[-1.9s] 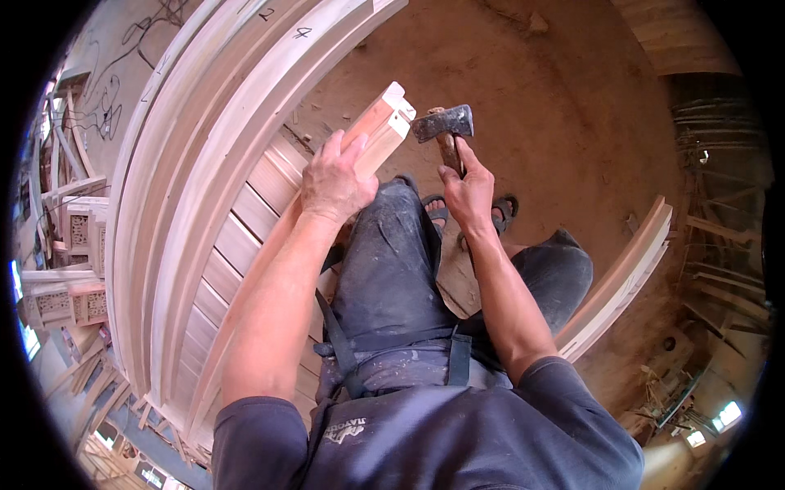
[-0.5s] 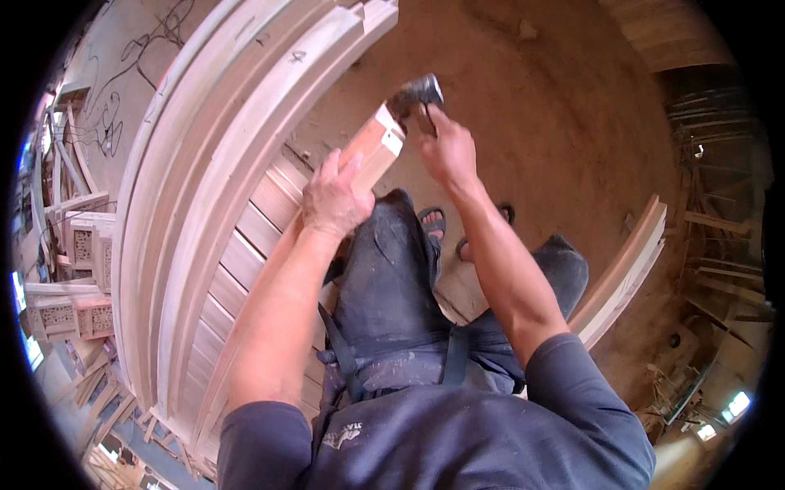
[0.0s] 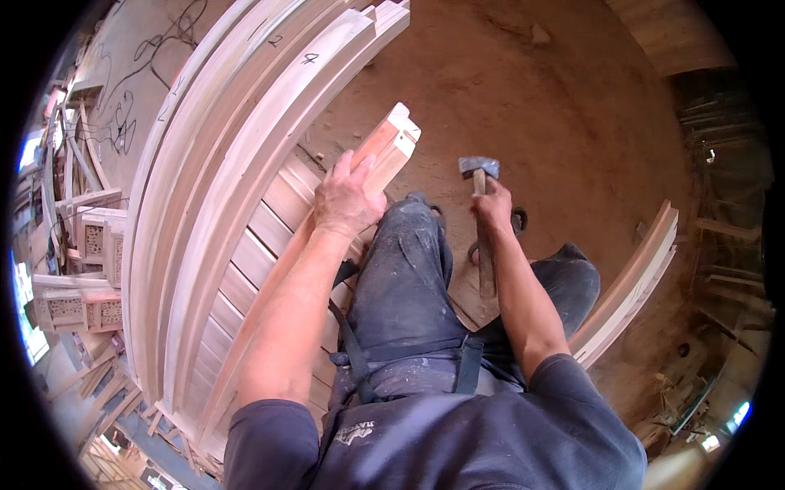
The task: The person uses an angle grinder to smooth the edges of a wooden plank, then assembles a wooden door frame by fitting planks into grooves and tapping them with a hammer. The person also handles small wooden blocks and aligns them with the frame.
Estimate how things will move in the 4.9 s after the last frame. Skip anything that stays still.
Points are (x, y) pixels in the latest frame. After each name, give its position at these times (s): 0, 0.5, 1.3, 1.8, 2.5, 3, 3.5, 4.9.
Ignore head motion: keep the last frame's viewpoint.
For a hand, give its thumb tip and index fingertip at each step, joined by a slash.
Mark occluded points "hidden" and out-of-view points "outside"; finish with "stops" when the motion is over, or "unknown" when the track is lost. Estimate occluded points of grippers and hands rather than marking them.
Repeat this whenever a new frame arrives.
hatchet-style hammer with wooden handle: (482, 214) (478, 142) stops
long grooved wooden rail: (294, 249) (246, 310) (232, 413) (243, 398) (219, 369) (255, 306) (296, 231) (553, 367)
long mortised wooden rail with notched end: (638, 298) (638, 298) (638, 298) (638, 298) (638, 298) (638, 298) (638, 298) (577, 353)
long wooden rail marked with two strokes: (629, 277) (629, 277) (629, 277) (629, 277) (629, 277) (629, 277) (629, 277) (549, 334)
left hand: (373, 192)/(368, 157) (381, 188)/(384, 145) (239, 378)/(248, 368) (251, 356)/(252, 349) (235, 344)/(233, 333) (229, 344)/(229, 335) (226, 328)/(220, 327) (513, 220)/(505, 199)
right hand: (469, 194)/(473, 179) (400, 158)/(407, 126) (441, 115)/(432, 113) (497, 86)/(489, 82) (512, 79)/(511, 70) (441, 122)/(430, 104) (402, 103)/(388, 103) (541, 363)/(569, 363)

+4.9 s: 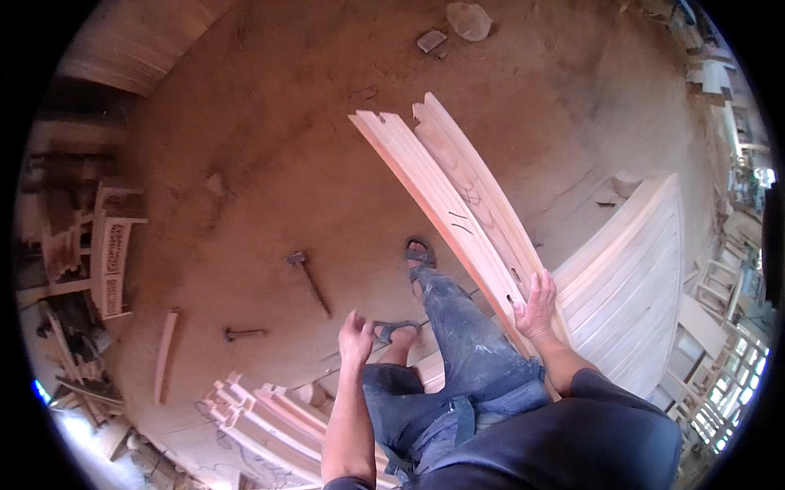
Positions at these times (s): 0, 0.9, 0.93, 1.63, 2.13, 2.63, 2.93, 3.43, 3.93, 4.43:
long mortised wooden rail with notched end: (530, 267) (502, 307) (506, 311) (496, 291) (497, 273) (470, 288) (442, 227) (422, 207) (482, 269) (549, 327)
long wooden rail marked with two strokes: (497, 284) (491, 296) (491, 295) (501, 285) (501, 285) (506, 253) (472, 255) (354, 324) (343, 333) (343, 333)
left hand: (371, 322)/(357, 310) (374, 160)/(383, 138) (375, 160)/(383, 138) (412, 124)/(418, 128) (402, 102)/(399, 106) (439, 175)/(471, 166) (431, 169)/(468, 162) (412, 195)/(417, 202) (431, 344)/(366, 350) (540, 439)/(462, 456)
right hand: (519, 304)/(538, 274) (500, 309)/(529, 285) (493, 306)/(523, 285) (349, 317)/(363, 311) (325, 267)/(332, 266) (376, 141)/(381, 159) (344, 158)/(348, 179) (263, 248)/(266, 269) (249, 211)/(250, 226) (235, 228)/(245, 271)

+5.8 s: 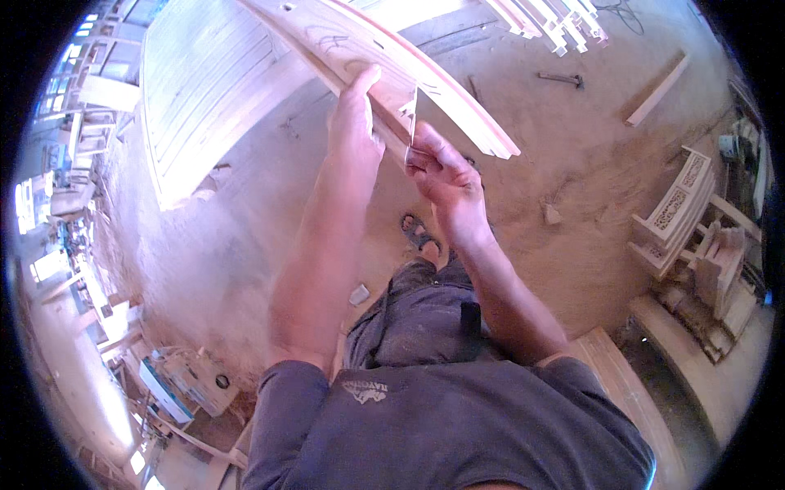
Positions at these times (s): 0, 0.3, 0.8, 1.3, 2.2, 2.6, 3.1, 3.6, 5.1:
long mortised wooden rail with notched end: (331, 43) (363, 79) (370, 92) (370, 86) (374, 85) (377, 97) (385, 103) (384, 121) (363, 81)
left hand: (379, 67)/(376, 70) (412, 95)/(389, 96) (418, 106)/(387, 102) (429, 108)/(390, 108) (443, 120)/(401, 121) (441, 127)/(407, 127) (437, 142)/(412, 137) (430, 160)/(415, 151) (403, 250)/(401, 251)
right hand: (417, 175)/(420, 128) (428, 188)/(421, 140) (434, 190)/(422, 153) (439, 186)/(436, 151) (464, 166)/(454, 159) (459, 163)/(452, 167) (452, 184)/(446, 167) (462, 208)/(457, 203) (457, 193)/(455, 190)

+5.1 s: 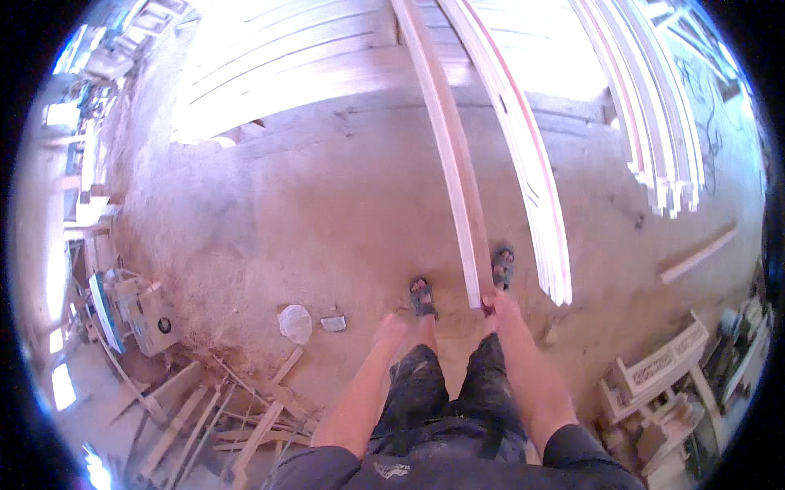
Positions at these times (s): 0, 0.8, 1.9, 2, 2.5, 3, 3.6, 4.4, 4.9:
long mortised wooden rail with notched end: (444, 122) (419, 81) (428, 117) (408, 124) (388, 130) (398, 171) (356, 183) (374, 105) (381, 108)
left hand: (399, 327)/(396, 325) (382, 364)/(371, 354) (380, 379)/(374, 374) (380, 380)/(375, 375) (392, 396)/(390, 392) (387, 380)/(383, 376) (364, 242)/(364, 235) (387, 234)/(383, 225) (395, 138)/(394, 141)
right hand: (480, 297)/(479, 292) (470, 277)/(466, 271) (442, 282)/(445, 270) (430, 282)/(437, 269) (378, 220)/(408, 192) (441, 255)/(447, 246) (467, 330)/(469, 318) (474, 321)/(476, 314) (376, 263)/(378, 258)

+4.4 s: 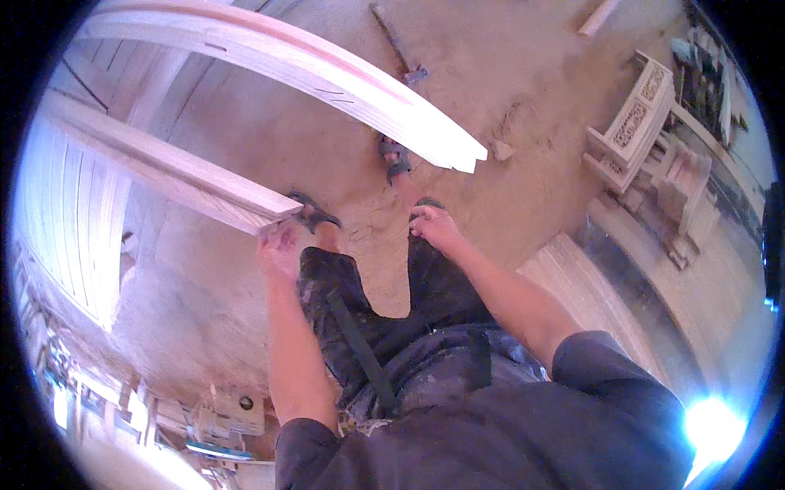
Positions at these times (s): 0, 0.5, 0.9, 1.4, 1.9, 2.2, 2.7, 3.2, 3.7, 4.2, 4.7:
long mortised wooden rail with notched end: (153, 162) (162, 151) (165, 135) (173, 114) (169, 114) (164, 117) (128, 112) (92, 125) (89, 73) (99, 86) (99, 86)
left hand: (274, 228)/(266, 218) (190, 169)/(198, 159) (197, 143)/(198, 139) (218, 115)/(217, 119) (223, 114)/(235, 119) (238, 121)/(245, 126) (131, 112)/(143, 111) (110, 128)/(111, 130) (82, 103)/(85, 100) (161, 325)/(159, 314) (87, 283)/(81, 261)
right hand: (414, 224)/(412, 212) (287, 264)/(287, 253) (303, 277)/(303, 267) (284, 236)/(293, 216) (321, 183)/(325, 173) (330, 181)/(332, 171) (348, 190)/(348, 181) (348, 233)/(343, 222) (322, 141)/(315, 141) (264, 176)/(262, 177) (375, 152)/(385, 139)

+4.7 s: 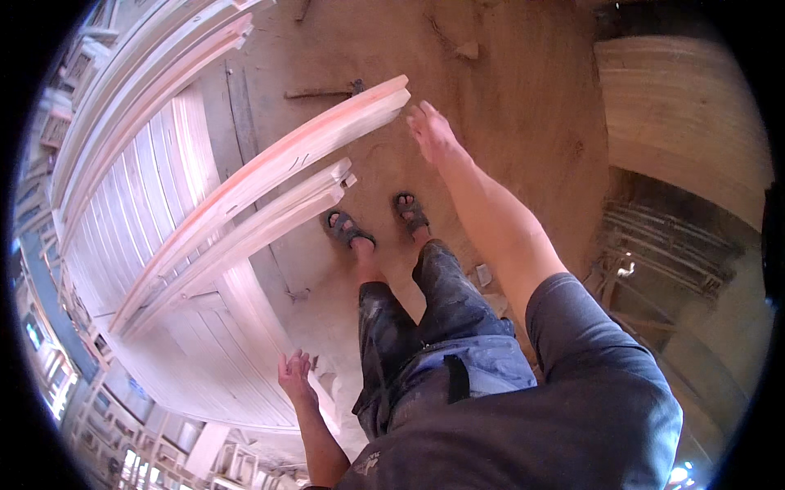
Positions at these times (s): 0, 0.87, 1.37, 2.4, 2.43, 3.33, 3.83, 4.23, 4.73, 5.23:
left hand: (300, 357)/(287, 351) (364, 365)/(351, 359) (405, 385)/(394, 379) (471, 404)/(471, 400) (469, 409)/(469, 404) (380, 471)/(380, 470) (305, 468)/(306, 464) (271, 455)/(274, 452) (224, 437)/(227, 435) (214, 386)/(215, 385)
right hand: (413, 112)/(413, 104) (421, 96)/(420, 89) (480, 202)/(480, 206) (352, 350)/(352, 344) (352, 354)/(351, 348) (324, 427)/(324, 420) (239, 431)/(235, 424) (224, 414)/(220, 410) (182, 396)/(176, 392) (178, 395)/(166, 395)

